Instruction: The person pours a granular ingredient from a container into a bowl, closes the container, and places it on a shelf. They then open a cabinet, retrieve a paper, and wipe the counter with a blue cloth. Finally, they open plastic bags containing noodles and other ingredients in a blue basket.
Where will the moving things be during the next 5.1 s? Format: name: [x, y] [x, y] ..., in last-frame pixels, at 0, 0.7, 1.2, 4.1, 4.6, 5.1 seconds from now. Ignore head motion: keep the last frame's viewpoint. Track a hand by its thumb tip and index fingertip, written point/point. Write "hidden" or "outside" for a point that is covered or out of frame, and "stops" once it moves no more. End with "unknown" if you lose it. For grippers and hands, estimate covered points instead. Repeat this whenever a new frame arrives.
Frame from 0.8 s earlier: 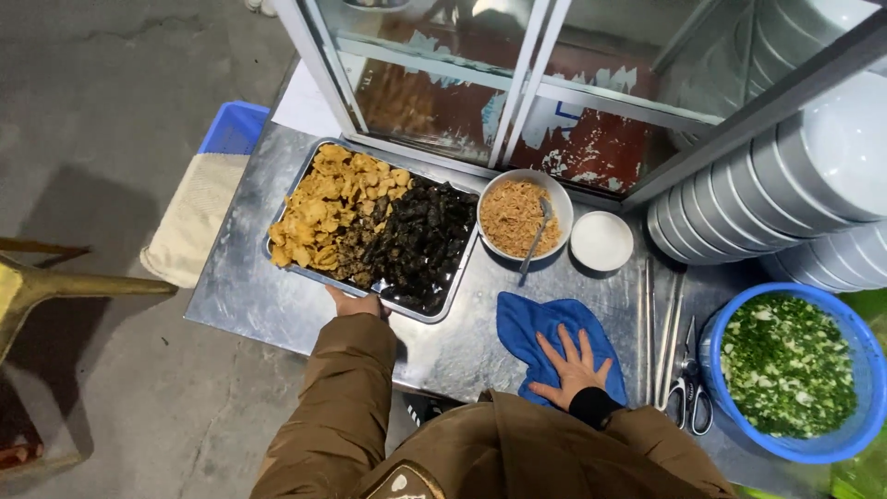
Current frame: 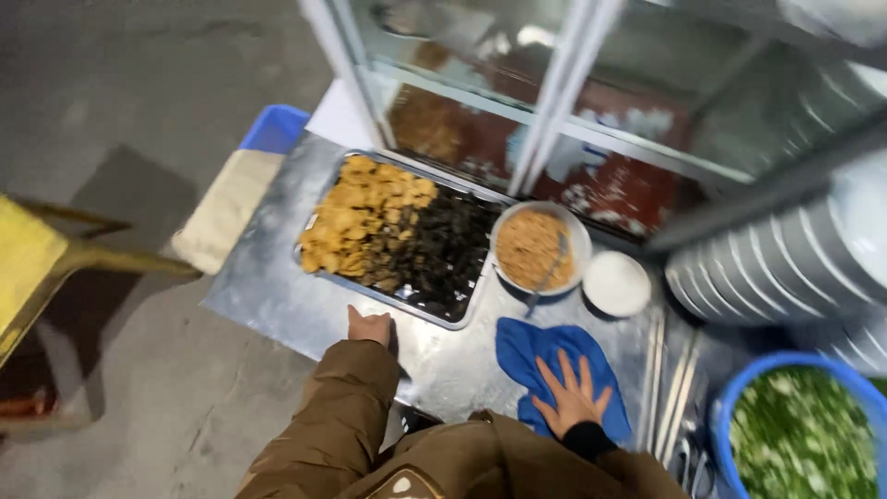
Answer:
blue cloth: [561, 376] [557, 370] [477, 358] hidden hidden hidden
left hand: [385, 313]/[344, 308] [270, 261]/[270, 245] [217, 296]/[223, 284] [37, 255]/[54, 244] outside [61, 37]/[74, 37]
right hand: [532, 395]/[539, 359] [527, 396]/[548, 376] [443, 335]/[446, 316] unknown

